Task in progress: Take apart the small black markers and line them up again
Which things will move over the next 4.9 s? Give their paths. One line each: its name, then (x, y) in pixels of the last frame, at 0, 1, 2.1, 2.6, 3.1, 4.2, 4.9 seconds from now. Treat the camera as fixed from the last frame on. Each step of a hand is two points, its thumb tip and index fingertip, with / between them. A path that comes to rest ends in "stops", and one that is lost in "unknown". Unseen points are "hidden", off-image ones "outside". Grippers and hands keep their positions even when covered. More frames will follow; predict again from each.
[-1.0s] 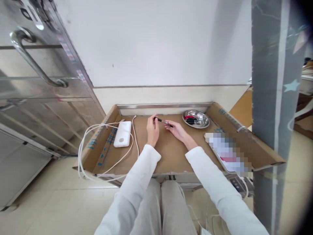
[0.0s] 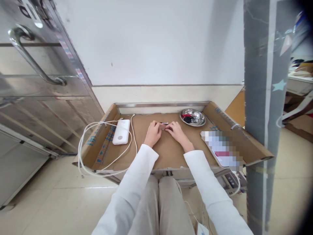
small black marker: hidden hidden (193, 116) (167, 123) (163, 125) stops
small black marker cap: hidden (165, 126) (165, 126) (165, 126) hidden hidden (169, 132)
left hand: (159, 129)/(163, 126) (157, 126)/(159, 120) (148, 144)/(151, 134) (159, 128)/(161, 128) (154, 123)/(157, 123) (163, 131)/(161, 130) (161, 136)/(162, 134)
right hand: (166, 129)/(166, 129) (196, 119)/(191, 119) (191, 113)/(193, 114) (174, 119)/(175, 121) (169, 124)/(169, 124) (170, 127)/(167, 127) (167, 133)/(168, 131)

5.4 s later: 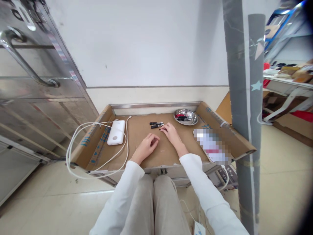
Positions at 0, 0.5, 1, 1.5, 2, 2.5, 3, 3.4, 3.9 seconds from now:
small black marker: hidden hidden hidden (184, 118) (172, 118) (158, 126) (157, 126) (156, 125) (158, 127)
left hand: (158, 141)/(159, 141) (163, 149)/(163, 150) (156, 129)/(158, 128) (156, 131)/(157, 129) (158, 131)/(161, 130) (154, 128)/(154, 125) (155, 127)/(156, 121) (151, 125)/(152, 122) (152, 127)/(154, 126)
right hand: (161, 129)/(160, 130) (163, 129)/(160, 129) (186, 119)/(184, 120) (186, 120)/(185, 118) (174, 119)/(173, 118) (161, 127)/(159, 126) (162, 126)/(158, 126) (163, 127)/(161, 125) (168, 123)/(166, 123)

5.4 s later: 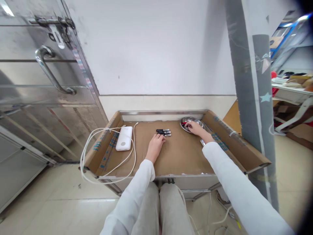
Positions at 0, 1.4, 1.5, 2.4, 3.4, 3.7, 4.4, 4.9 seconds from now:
small black marker: hidden (191, 125) (190, 126) (163, 135) (165, 140) (163, 139) (165, 138) (166, 138)
left hand: (165, 141)/(165, 142) (166, 142)/(169, 141) (166, 142)/(169, 140) (161, 137)/(160, 128) (163, 139)/(163, 138) stops
right hand: (189, 127)/(184, 127) (193, 127)/(192, 125) (193, 127)/(193, 125) (166, 137)/(165, 138) (174, 136)/(173, 135) (166, 142)/(161, 140) (168, 141)/(165, 142) (191, 125)/(188, 124)

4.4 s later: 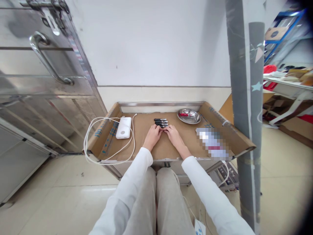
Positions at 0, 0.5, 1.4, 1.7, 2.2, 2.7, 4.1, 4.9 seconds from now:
small red marker: (184, 114) (185, 114) (163, 124) (163, 128) (160, 126) (162, 130) stops
left hand: (162, 131)/(162, 131) (160, 130)/(161, 129) (156, 127)/(157, 120) (160, 129)/(162, 123) (155, 126)/(155, 123) (160, 132)/(161, 132) (152, 126)/(152, 126) (152, 126)/(151, 126)
right hand: (165, 131)/(162, 131) (188, 116)/(185, 115) (169, 125)/(167, 124) (166, 130)/(163, 129) (170, 130)/(169, 127) (164, 133)/(162, 132) (173, 129)/(172, 128) (174, 129)/(171, 130)

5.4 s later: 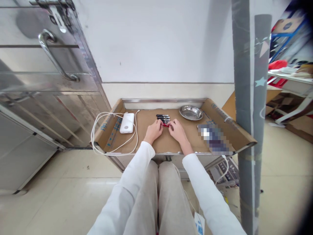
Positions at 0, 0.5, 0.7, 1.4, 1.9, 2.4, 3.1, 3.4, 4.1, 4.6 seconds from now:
small red marker: (165, 125) (165, 125) (166, 124) (166, 124) (165, 125) (165, 124) (165, 123) (165, 123) (151, 121) (151, 120)
left hand: (161, 126)/(162, 125) (162, 127)/(161, 125) (163, 128)/(163, 126) (164, 128)/(165, 128) (163, 123)/(165, 122) (164, 124)/(166, 121) (165, 125)/(164, 123) (165, 125)/(165, 123) (152, 121)/(153, 121) (152, 121)/(155, 121)

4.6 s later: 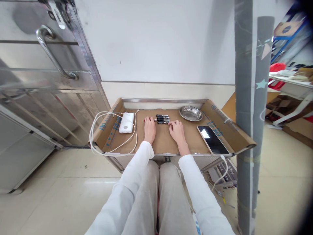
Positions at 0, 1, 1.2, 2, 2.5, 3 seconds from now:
small black marker: (164, 123) (164, 122) (164, 122) (163, 125) (158, 122) (149, 123)
left hand: (152, 121)/(154, 121) (163, 126)/(163, 126) (164, 126)/(164, 125) (166, 126)/(165, 125) (162, 122)/(161, 121) (153, 124)/(153, 121)
right hand: (172, 126)/(169, 125) (167, 125)/(166, 126) (167, 125)/(164, 125) (173, 123)/(171, 123) (168, 128)/(163, 118) (172, 127)/(169, 117)

